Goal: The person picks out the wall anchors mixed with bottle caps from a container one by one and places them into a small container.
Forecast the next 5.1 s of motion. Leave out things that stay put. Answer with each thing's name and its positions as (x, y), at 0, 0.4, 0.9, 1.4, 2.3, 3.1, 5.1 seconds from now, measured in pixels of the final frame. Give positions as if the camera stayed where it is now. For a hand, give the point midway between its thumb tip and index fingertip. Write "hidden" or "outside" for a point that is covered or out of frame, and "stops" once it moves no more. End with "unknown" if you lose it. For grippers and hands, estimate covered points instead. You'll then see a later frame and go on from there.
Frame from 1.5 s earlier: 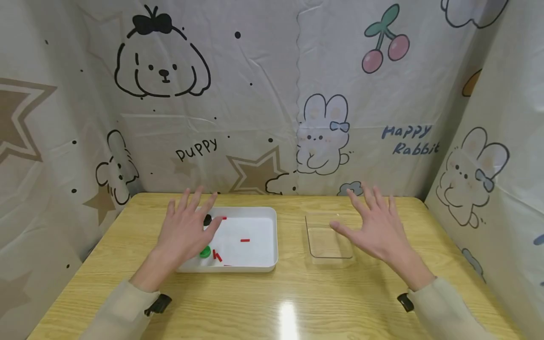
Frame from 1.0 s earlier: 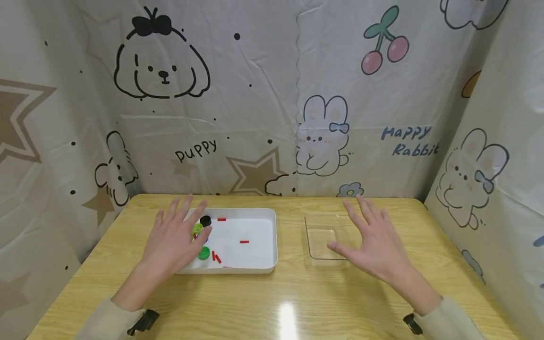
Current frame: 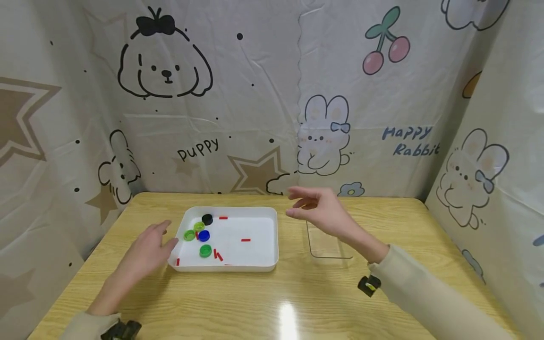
left hand: (176, 228) (180, 237) stops
right hand: (286, 200) (255, 209) (244, 227) (243, 230) (243, 236) (241, 237) unknown

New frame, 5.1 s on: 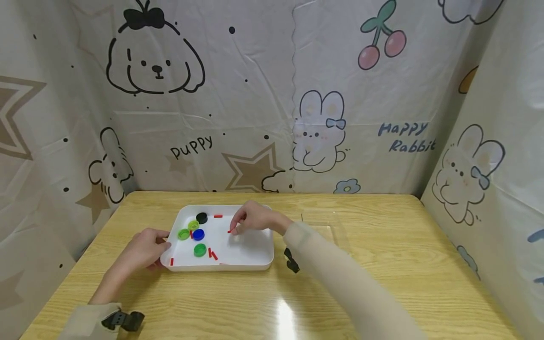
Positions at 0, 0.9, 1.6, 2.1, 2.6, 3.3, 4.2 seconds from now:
red wall anchor: hidden (302, 213) (320, 227) (324, 244) stops

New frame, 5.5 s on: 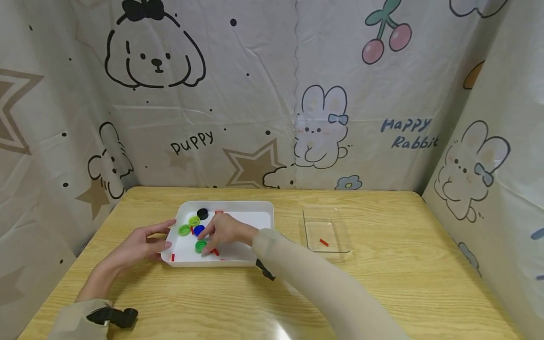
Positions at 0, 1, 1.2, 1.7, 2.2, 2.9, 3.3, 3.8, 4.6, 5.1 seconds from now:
dark green bottle cap: (201, 246) (287, 208) (309, 213) (324, 224) (311, 226) stops
right hand: (203, 244) (285, 208) (306, 213) (321, 223) (314, 221) (264, 219) (238, 229) (219, 245) (216, 250) (216, 250)

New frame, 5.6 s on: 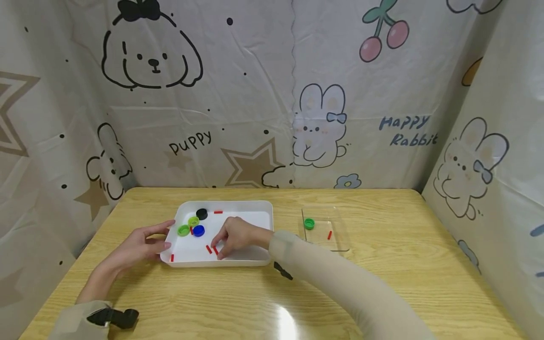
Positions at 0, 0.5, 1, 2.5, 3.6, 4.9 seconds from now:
red wall anchor: (216, 250) (216, 250) (222, 235) (319, 223) (315, 228) (315, 228)
right hand: (216, 250) (217, 250) (223, 236) (316, 221) (265, 222) (211, 244)

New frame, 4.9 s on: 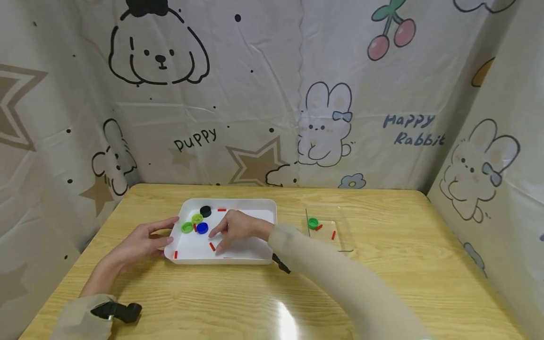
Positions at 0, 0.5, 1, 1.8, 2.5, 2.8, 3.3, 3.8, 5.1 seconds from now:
red wall anchor: (212, 246) (212, 247) (212, 248) (227, 230) (304, 213) (323, 217) (318, 232) stops
right hand: (215, 242) (213, 246) (213, 247) (229, 231) (302, 214) (321, 218) (324, 222) (308, 215) (217, 220)

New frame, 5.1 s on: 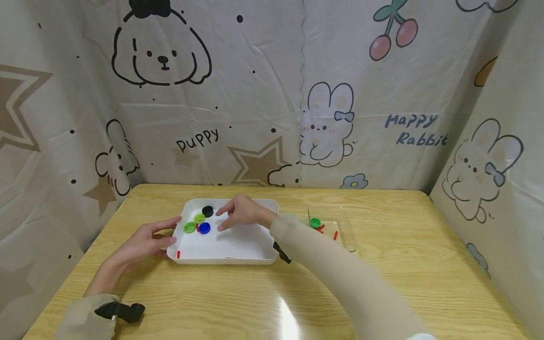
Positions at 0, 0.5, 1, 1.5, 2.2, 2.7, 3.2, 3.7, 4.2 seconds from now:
blue bottle cap: (204, 228) (204, 228) (204, 228) (205, 228) (203, 230) (209, 222) (271, 207) (320, 215) (324, 228)
right hand: (219, 220) (214, 220) (211, 222) (208, 226) (204, 229) (211, 221) (270, 208) (319, 214) (323, 221)

